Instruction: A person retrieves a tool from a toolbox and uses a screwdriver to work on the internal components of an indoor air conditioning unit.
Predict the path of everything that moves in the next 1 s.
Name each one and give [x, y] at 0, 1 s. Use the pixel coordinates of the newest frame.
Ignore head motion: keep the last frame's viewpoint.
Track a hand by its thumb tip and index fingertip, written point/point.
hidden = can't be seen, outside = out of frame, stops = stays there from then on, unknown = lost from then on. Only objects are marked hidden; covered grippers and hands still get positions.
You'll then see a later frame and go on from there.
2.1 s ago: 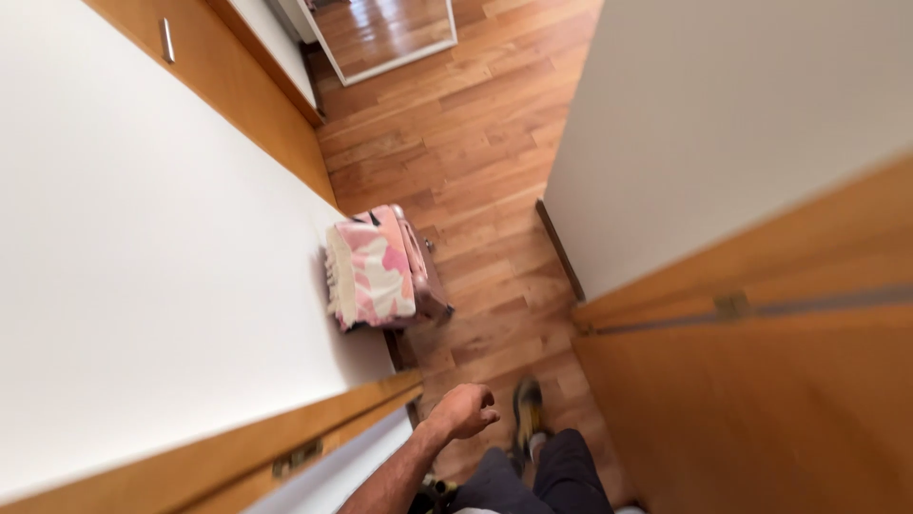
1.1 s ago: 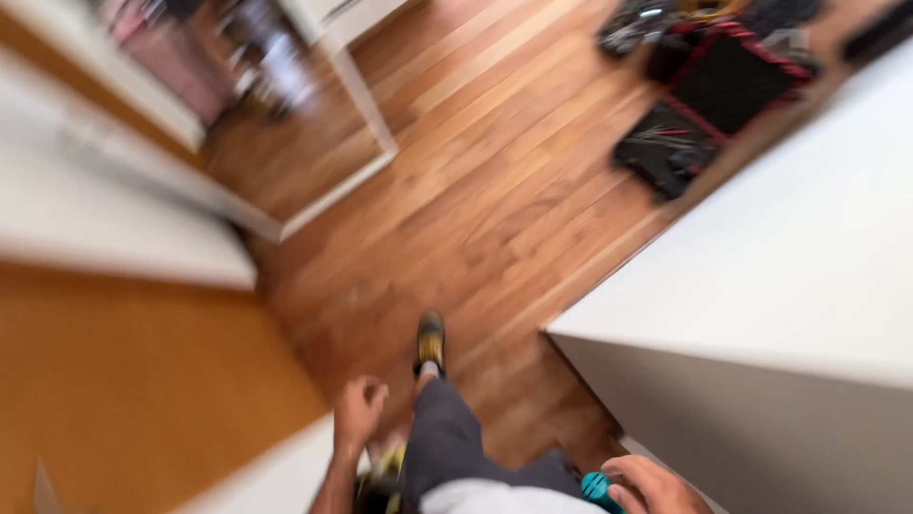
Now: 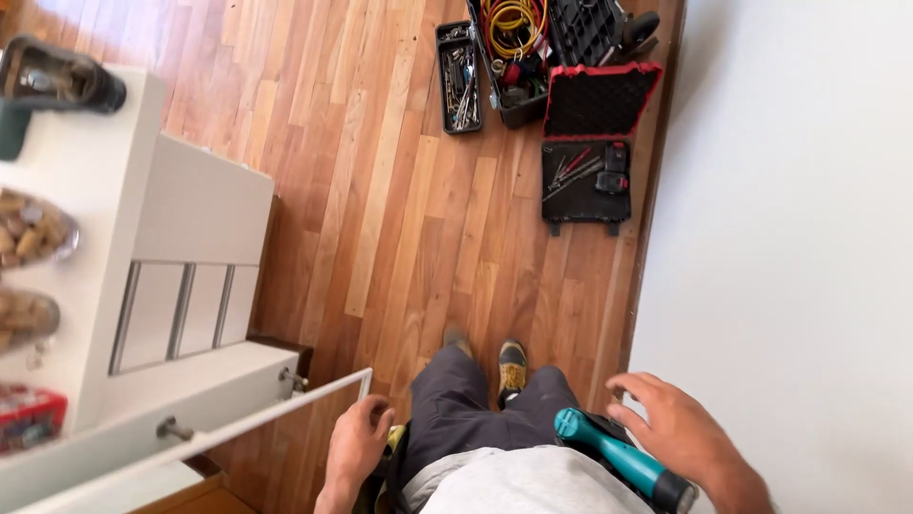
left hand: [390, 413]/[389, 410] [387, 60]/[384, 63]
right hand: [612, 404]/[608, 389] [525, 48]/[527, 61]

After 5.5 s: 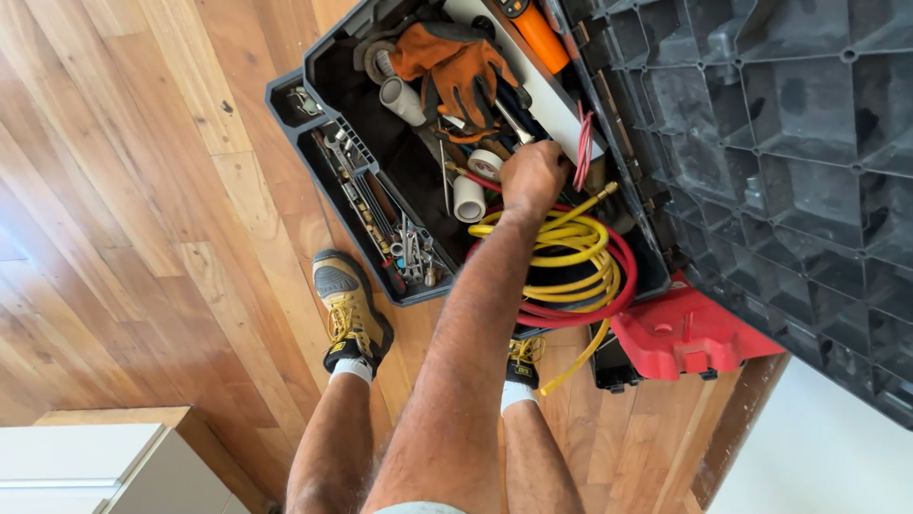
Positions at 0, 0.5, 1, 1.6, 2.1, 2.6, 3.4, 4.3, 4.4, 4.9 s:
small orange pipe cutter: hidden hidden [454, 341] outside outside outside outside outside outside outside
coiled bright yellow hose: [549, 254] [541, 242] [557, 180] [557, 180] [557, 180] hidden hidden hidden hidden hidden
left hand: [567, 165]/[563, 167] [564, 207]/[566, 212] [435, 342]/[439, 347] outside outside outside outside outside outside outside

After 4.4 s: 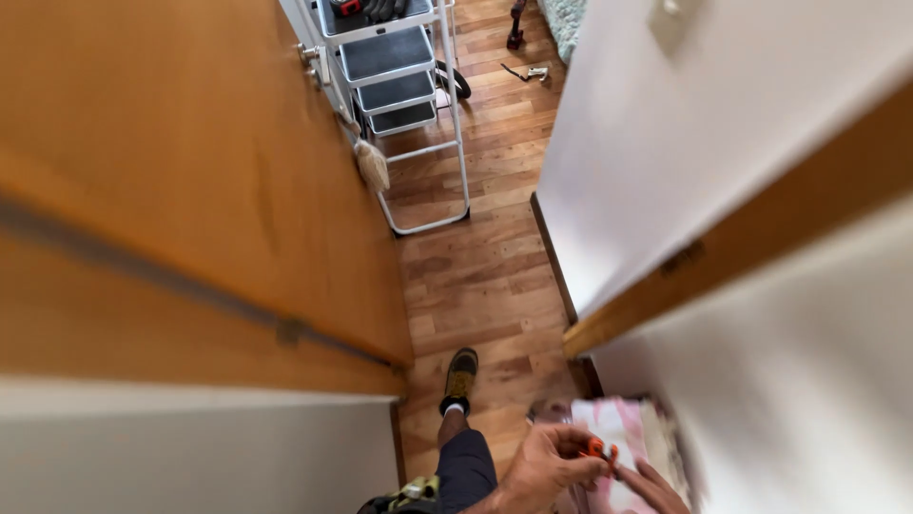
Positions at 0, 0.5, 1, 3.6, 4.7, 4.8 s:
small orange pipe cutter: [601, 451] [561, 223] [562, 134] outside outside outside
left hand: [613, 466]/[607, 454] [564, 209]/[572, 219] [566, 112]/[562, 114] outside outside outside

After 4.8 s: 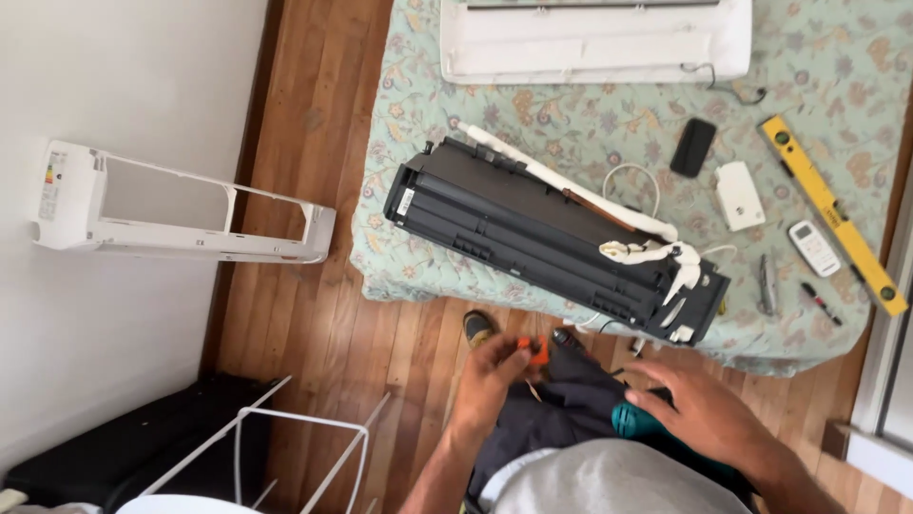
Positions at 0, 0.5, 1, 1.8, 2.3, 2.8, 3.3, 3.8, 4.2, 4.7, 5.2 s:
small orange pipe cutter: [532, 350] [576, 256] [576, 208] [573, 197] stops
left hand: [529, 350]/[536, 341] [560, 253]/[566, 248] [565, 210]/[574, 209] [571, 208]/[583, 206] [572, 205]/[583, 205] stops
right hand: [628, 393]/[623, 365] [594, 255]/[594, 247] [581, 213]/[586, 203] [579, 174]/[588, 203] [575, 182]/[586, 195] [573, 178]/[587, 204] [573, 163]/[584, 206] [574, 189]/[587, 197] [571, 185]/[588, 205] [572, 192]/[586, 195] [574, 184]/[590, 215]

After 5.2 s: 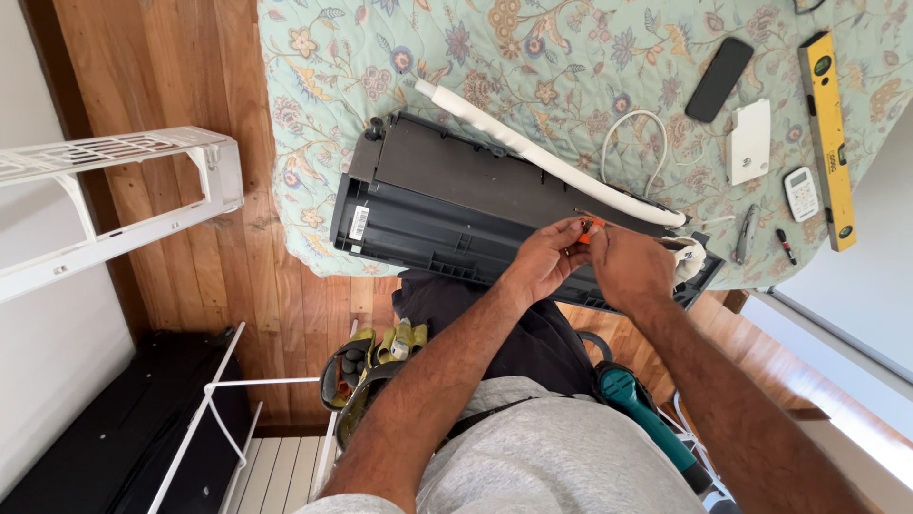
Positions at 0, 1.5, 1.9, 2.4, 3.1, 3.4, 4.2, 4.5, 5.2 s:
small orange pipe cutter: [588, 231] [589, 225] [601, 225] [607, 228] [598, 223] [578, 215] [587, 240] [583, 227] [591, 233]
left hand: [581, 224]/[591, 220] [577, 222]/[590, 216] [612, 249]/[599, 218] [634, 221]/[616, 199] [616, 211]/[591, 208] [595, 200]/[571, 222] [606, 235]/[574, 240] [595, 209]/[568, 219] [605, 252]/[588, 222]
right hand: [594, 229]/[606, 257] [595, 224]/[607, 252] [631, 235]/[630, 228] [612, 237]/[606, 234] [587, 229]/[581, 228] [581, 231]/[585, 207] stops

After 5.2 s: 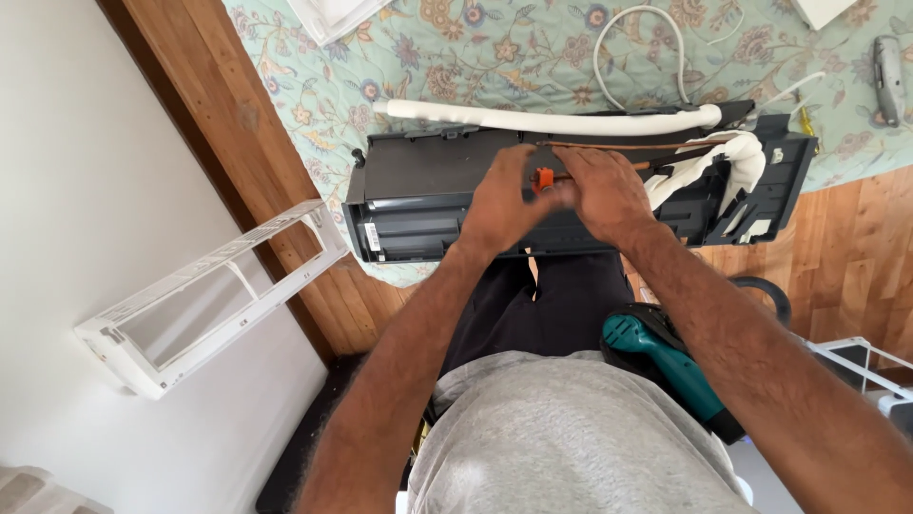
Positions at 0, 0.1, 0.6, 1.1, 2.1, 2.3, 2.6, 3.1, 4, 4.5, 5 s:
left hand: [560, 194]/[543, 168] [562, 204]/[548, 162] [568, 189]/[552, 152] [560, 199]/[548, 172] [553, 199]/[549, 165] [552, 194]/[549, 164] [556, 190]/[552, 166] [549, 155]/[549, 193] [555, 188]/[544, 160] [550, 151]/[552, 202] [556, 166]/[538, 165]
right hand: [563, 181]/[558, 152] [564, 180]/[557, 153] [560, 187]/[558, 160] [561, 184]/[556, 159] [537, 174]/[566, 175] [542, 165]/[568, 195] [556, 154]/[575, 177] [568, 185]/[567, 152] stops

